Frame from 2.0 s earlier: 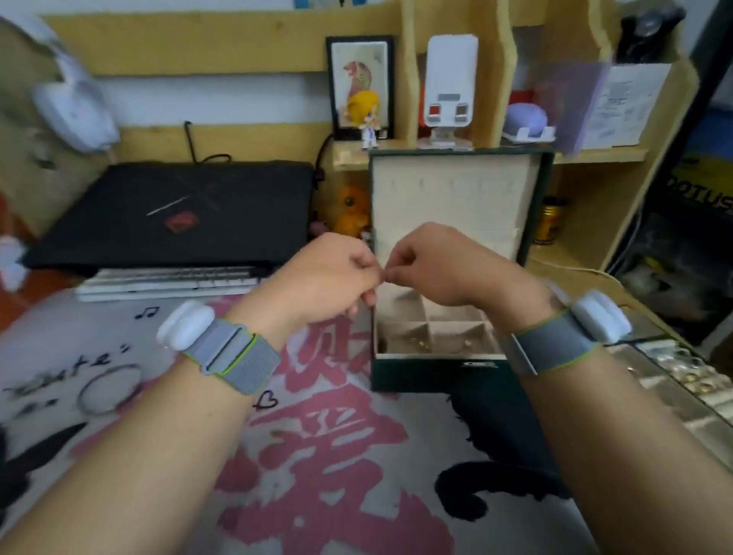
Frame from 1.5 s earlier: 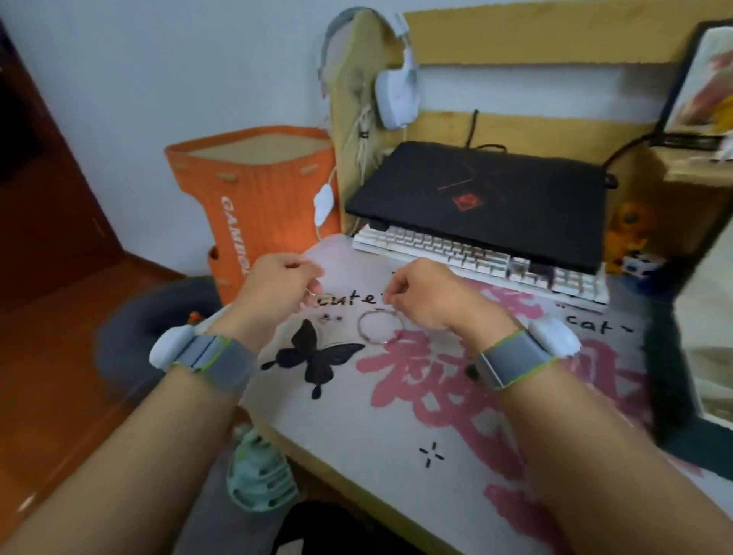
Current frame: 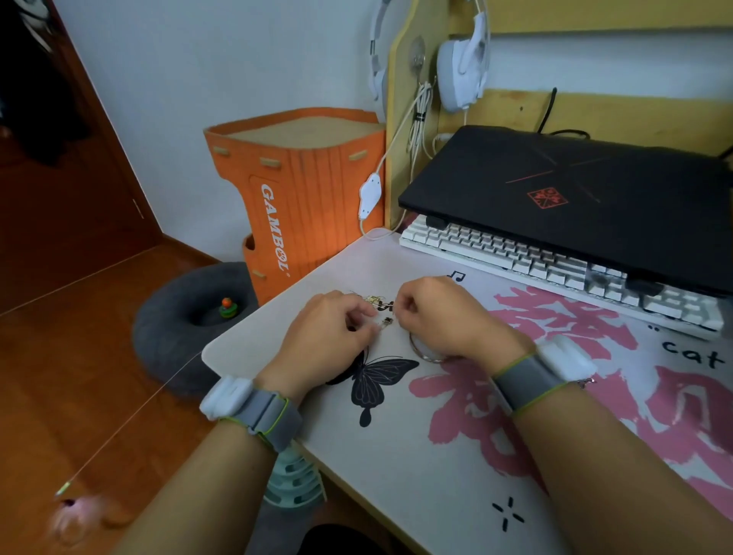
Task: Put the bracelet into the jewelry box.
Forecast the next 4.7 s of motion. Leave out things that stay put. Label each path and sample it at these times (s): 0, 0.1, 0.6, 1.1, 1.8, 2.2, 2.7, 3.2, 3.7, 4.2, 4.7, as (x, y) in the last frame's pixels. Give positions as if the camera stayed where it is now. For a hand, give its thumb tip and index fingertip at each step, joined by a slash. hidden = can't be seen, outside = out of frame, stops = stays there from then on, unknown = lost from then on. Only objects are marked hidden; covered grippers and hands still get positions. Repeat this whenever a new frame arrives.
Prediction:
small dark star earring: (392, 309) (396, 309) (411, 301) (428, 292) (544, 288) outside outside outside outside outside outside
small dark star earring: (387, 322) (387, 322) (397, 322) (392, 312) (477, 331) outside outside outside outside outside outside
left hand: (376, 322)/(377, 313) (381, 325)/(380, 313) (398, 317)/(391, 313) (379, 306)/(383, 312) (471, 287)/(473, 290) outside outside outside outside outside outside
right hand: (407, 310)/(402, 320) (407, 307)/(403, 315) (431, 265)/(428, 270) (440, 275)/(429, 277) (520, 263)/(500, 262) outside outside outside outside outside outside

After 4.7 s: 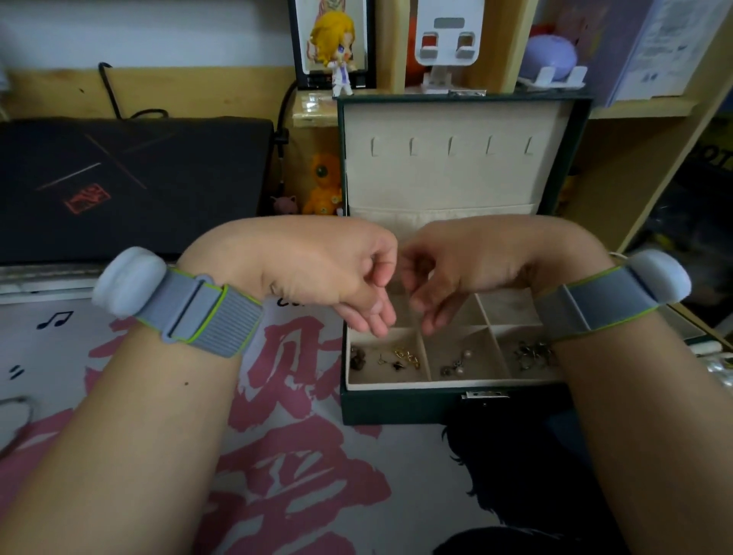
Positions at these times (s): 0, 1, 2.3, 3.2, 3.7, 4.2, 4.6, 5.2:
gold dangling earring: outside outside outside outside (397, 242) (401, 268) (459, 271) (442, 299)
gold dangling earring: outside outside outside outside (301, 246) (386, 277) (444, 269) (440, 301)
left hand: (381, 302)/(380, 289) outside outside outside (299, 208)/(304, 201) (395, 240)/(394, 236) (439, 243)/(443, 233) (430, 280)/(449, 276)
right hand: (413, 308)/(411, 293) outside outside outside (371, 196)/(374, 219) (417, 239)/(417, 251) (470, 248)/(466, 256) (467, 285)/(461, 286)

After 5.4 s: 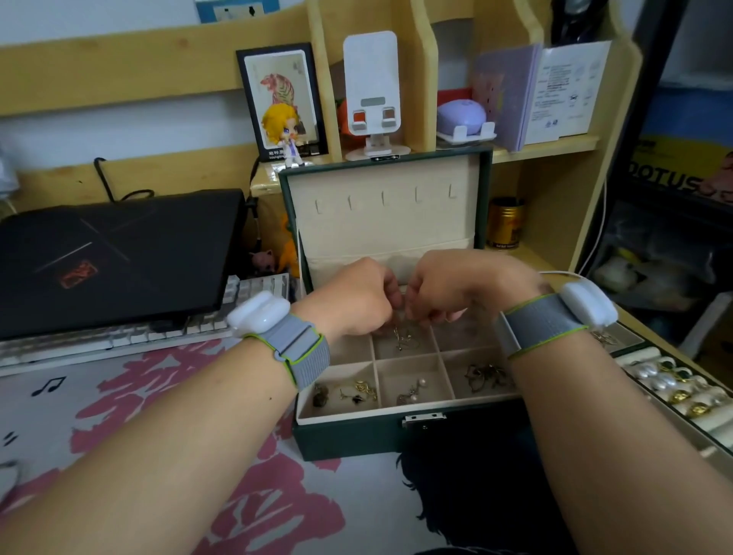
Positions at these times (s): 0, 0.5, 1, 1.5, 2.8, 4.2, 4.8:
silver bangle bracelet: outside outside outside hidden (93, 364) (338, 334) (338, 353)
gold dangling earring: (407, 332) (404, 346) stops
gold dangling earring: (397, 335) (393, 350) stops
left hand: (381, 318)/(399, 310) (346, 314)/(364, 309) (300, 329)/(309, 321) (212, 390)/(219, 382) (45, 412)/(59, 412) (305, 310)/(298, 317) (306, 316)/(306, 320)
right hand: (416, 315)/(413, 318) (408, 315)/(407, 320) (399, 337)/(393, 340) (348, 319)/(346, 323) (100, 311)/(106, 321) (349, 308)/(346, 308) (362, 317)/(338, 328)

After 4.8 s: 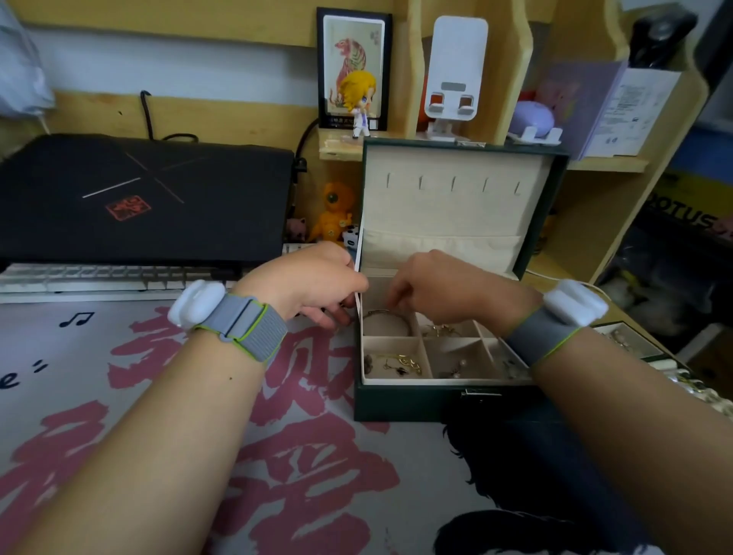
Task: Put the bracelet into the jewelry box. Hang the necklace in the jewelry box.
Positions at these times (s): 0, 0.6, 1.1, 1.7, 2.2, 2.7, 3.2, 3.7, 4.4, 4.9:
green jewelry tray with compartments: (651, 362) (651, 362) (651, 362) outside outside (473, 302) (458, 318) (463, 326) (455, 332) (453, 335)
left hand: (362, 287)/(359, 290) (433, 264)/(402, 285) (648, 429)/(659, 429) (721, 437)/(726, 443) outside (489, 348)/(500, 350) (367, 302)/(349, 335) (378, 315)/(351, 338) (373, 329)/(344, 347) (119, 274)/(128, 328)
right hand: (409, 296)/(383, 303) (508, 262)/(486, 268) outside outside outside (560, 308)/(557, 326) (546, 303)/(555, 317) (550, 318)/(551, 322) (548, 328)/(545, 323) (237, 330)/(207, 337)

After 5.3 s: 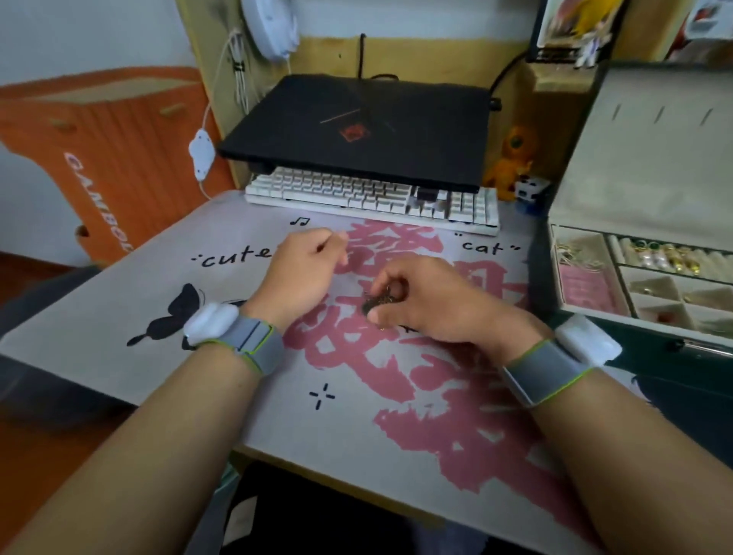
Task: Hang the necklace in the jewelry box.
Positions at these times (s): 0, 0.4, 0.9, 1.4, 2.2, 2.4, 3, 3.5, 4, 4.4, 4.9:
gold necklace with green pendant: (378, 304) (393, 296) (410, 229) (426, 194) (417, 209) (395, 246) (450, 190) (685, 95) outside outside outside
left hand: (343, 229)/(341, 266) (346, 231)/(347, 265) (387, 256)/(408, 253) (391, 265)/(408, 263) (330, 211)/(333, 235) (325, 210)/(332, 233) (500, 97)/(478, 129) outside outside outside outside
right hand: (367, 313)/(371, 303) (388, 270)/(390, 268) (422, 188)/(414, 178) (458, 137)/(451, 125) (509, 163)/(501, 155) (462, 217)/(454, 224) (450, 258)/(445, 266) outside outside outside outside

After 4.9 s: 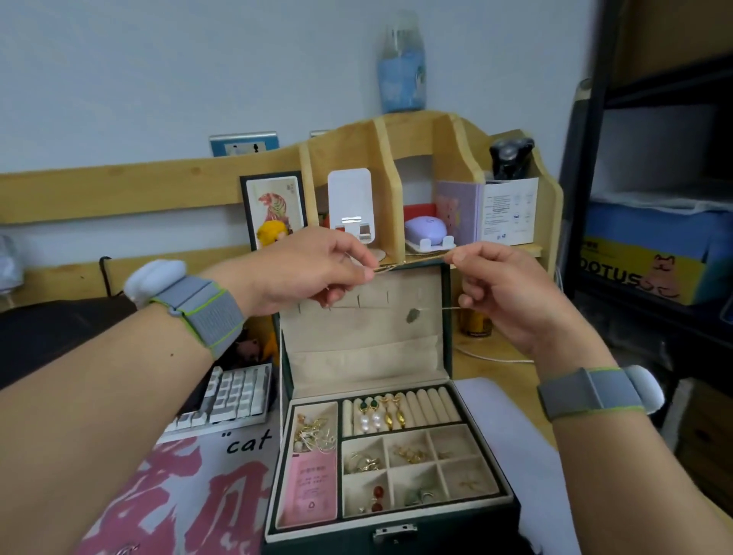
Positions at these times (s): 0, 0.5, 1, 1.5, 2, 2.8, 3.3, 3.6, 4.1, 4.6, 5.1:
gold necklace with green pendant: (410, 292) (406, 319) (412, 324) (400, 323) (395, 342) (390, 335) (397, 319) (385, 321) (411, 336) (411, 333) (406, 344)
left hand: (372, 276)/(377, 270) (369, 261)/(369, 265) (371, 295)/(375, 289) (339, 322)/(352, 304) (354, 328)/(358, 333) (342, 311)/(347, 324) (354, 295)/(343, 318) (365, 301)/(369, 282) (415, 288)/(415, 298) (394, 278)/(384, 293) (389, 280)/(386, 291)
right hand: (450, 256)/(442, 260) (426, 280)/(425, 287) (422, 274)/(417, 288) (445, 287)/(439, 292) (430, 319)/(420, 323) (415, 333)/(409, 337) (433, 290)/(432, 290) (429, 283)/(429, 283) (426, 271)/(422, 273) (432, 276)/(437, 281) (435, 289)/(429, 291)

